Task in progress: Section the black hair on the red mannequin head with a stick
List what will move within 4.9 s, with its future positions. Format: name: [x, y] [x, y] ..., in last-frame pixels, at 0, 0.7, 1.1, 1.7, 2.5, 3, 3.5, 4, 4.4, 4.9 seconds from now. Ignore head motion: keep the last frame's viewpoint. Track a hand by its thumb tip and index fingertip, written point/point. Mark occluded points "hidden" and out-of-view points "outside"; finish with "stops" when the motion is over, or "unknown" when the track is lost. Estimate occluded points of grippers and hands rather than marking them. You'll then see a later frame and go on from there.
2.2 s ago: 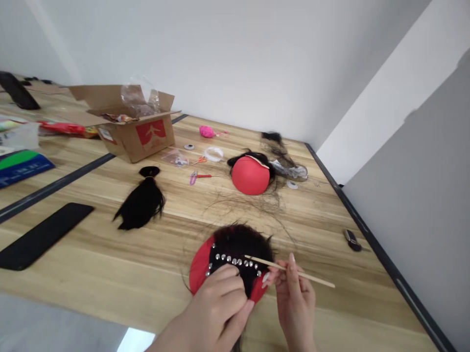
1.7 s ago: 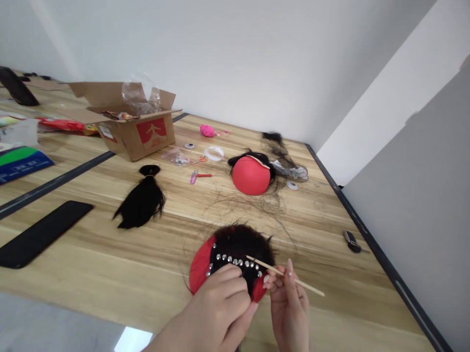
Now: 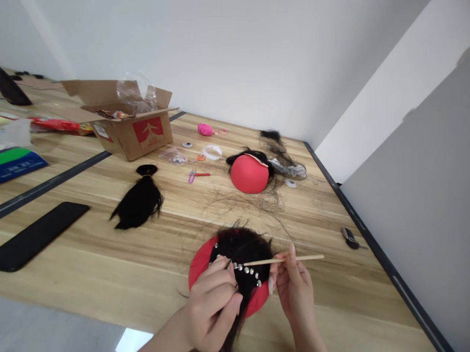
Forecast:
thin wooden stick: [283, 260] [285, 262] [287, 260] [307, 251] [267, 264] [268, 254] [250, 262] [271, 259] [276, 273] [269, 269]
left hand: [231, 292]/[235, 317] [232, 292]/[235, 320] [233, 291]/[238, 315] [240, 294]/[242, 318] [195, 259]/[204, 273] [204, 261]/[217, 253] [216, 266]/[229, 262] [187, 294]/[194, 327] [160, 236]/[161, 249] [194, 255]/[203, 273]
right hand: [288, 252]/[274, 259] [295, 251]/[277, 264] [290, 252]/[282, 252] [304, 240]/[294, 242] [242, 264]/[245, 250] [249, 243]/[246, 251] [238, 263]/[214, 259] [257, 260]/[238, 255] [252, 271]/[243, 255] [245, 269]/[241, 260]

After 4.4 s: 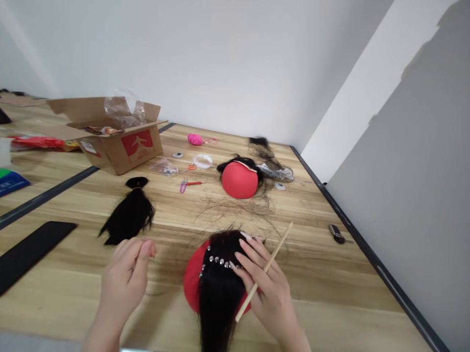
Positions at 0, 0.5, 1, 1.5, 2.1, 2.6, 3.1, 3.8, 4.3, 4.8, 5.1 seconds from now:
thin wooden stick: [264, 272] [258, 269] [295, 251] [274, 248] [278, 248] [287, 258] [282, 246] [285, 240] [287, 244] [283, 238] [290, 254]
red mannequin head with black hair and silver studs: [223, 277] [223, 274] [226, 269] stops
left hand: [152, 246]/[153, 259] [185, 261]/[195, 279] [226, 291]/[232, 301] [231, 300]/[236, 308] [233, 299]/[236, 307] stops
right hand: [243, 273]/[233, 258] [236, 271]/[231, 263] [315, 249]/[283, 230] [261, 242]/[260, 256] [256, 242]/[258, 250] [260, 249]/[262, 261] [251, 241]/[247, 253] [254, 243]/[250, 259] [256, 245]/[248, 261] [255, 247]/[249, 260] [255, 248]/[243, 256]

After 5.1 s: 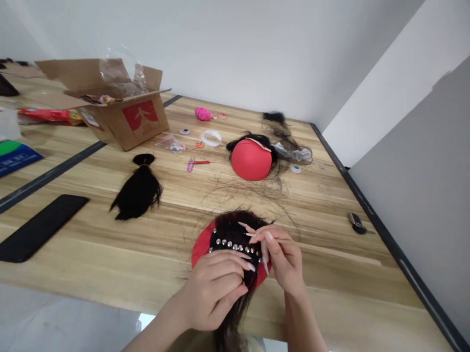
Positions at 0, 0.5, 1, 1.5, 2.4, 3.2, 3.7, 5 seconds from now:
thin wooden stick: [312, 248] [317, 251] [318, 257] [319, 261] [318, 257] [313, 241] [310, 239] [300, 233]
left hand: [243, 287]/[244, 297] [243, 286]/[243, 297] [243, 286]/[243, 297] [243, 287]/[242, 296] [244, 287]/[244, 297] [228, 277]/[231, 295] [245, 253]/[232, 259] [238, 250]/[233, 259]
right hand: [268, 237]/[255, 244] [263, 241]/[255, 250] [259, 244]/[254, 252] [260, 245]/[253, 252] [260, 244]/[254, 252] [271, 236]/[261, 263] [274, 236]/[259, 245] [285, 227]/[271, 239]

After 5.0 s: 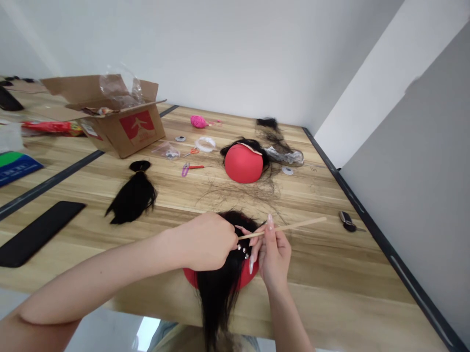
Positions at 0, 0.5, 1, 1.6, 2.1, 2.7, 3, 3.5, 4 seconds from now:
left hand: [224, 247]/[219, 256] [219, 250]/[220, 257] [225, 264]/[214, 275] [223, 273]/[212, 289] [223, 274]/[210, 291] [225, 279]/[217, 297] [225, 280]/[218, 299] [225, 282]/[217, 298] [225, 277]/[219, 294]

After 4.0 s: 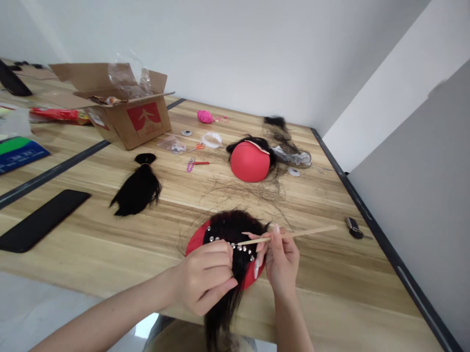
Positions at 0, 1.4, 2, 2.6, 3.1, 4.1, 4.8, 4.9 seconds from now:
thin wooden stick: [287, 236] [294, 237] [264, 266] [268, 250] [253, 292] [297, 270] [241, 257] [241, 254]
red mannequin head with black hair and silver studs: [225, 253] [225, 253] [224, 256] [214, 259] [211, 265] [201, 265] stops
left hand: [232, 279]/[225, 297] [240, 266]/[242, 278] [240, 271]/[237, 286] [223, 272]/[225, 282] [207, 278]/[213, 280] [123, 207]/[117, 235] [204, 234]/[189, 256] [204, 247]/[190, 264]
right hand: [274, 231]/[263, 240] [283, 225]/[273, 222] [253, 242]/[238, 235] [257, 225]/[247, 223] [231, 285]/[213, 273] [279, 253]/[280, 239] [216, 278]/[217, 229] [217, 281]/[219, 226]

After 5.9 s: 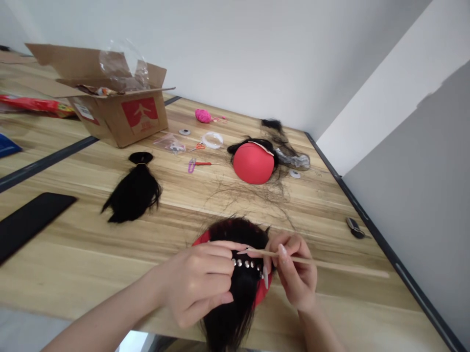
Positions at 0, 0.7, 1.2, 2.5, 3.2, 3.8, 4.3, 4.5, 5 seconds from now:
thin wooden stick: [314, 262] [326, 271] [318, 260] [319, 268] [319, 269] [314, 258] [305, 248] [304, 244] [298, 239]
left hand: [229, 296]/[222, 312] [229, 295]/[219, 313] [231, 297]/[218, 310] [231, 297]/[222, 309] [233, 297]/[225, 309] [234, 297]/[226, 308] [233, 298]/[222, 311] [235, 291]/[226, 307] [205, 211]/[208, 230]
right hand: [277, 252]/[283, 264] [278, 257]/[271, 266] [279, 251]/[277, 258] [269, 255]/[265, 266] [267, 256]/[264, 267] [268, 251]/[263, 266] [277, 244]/[263, 260] [280, 241]/[261, 257] [286, 236]/[264, 251]

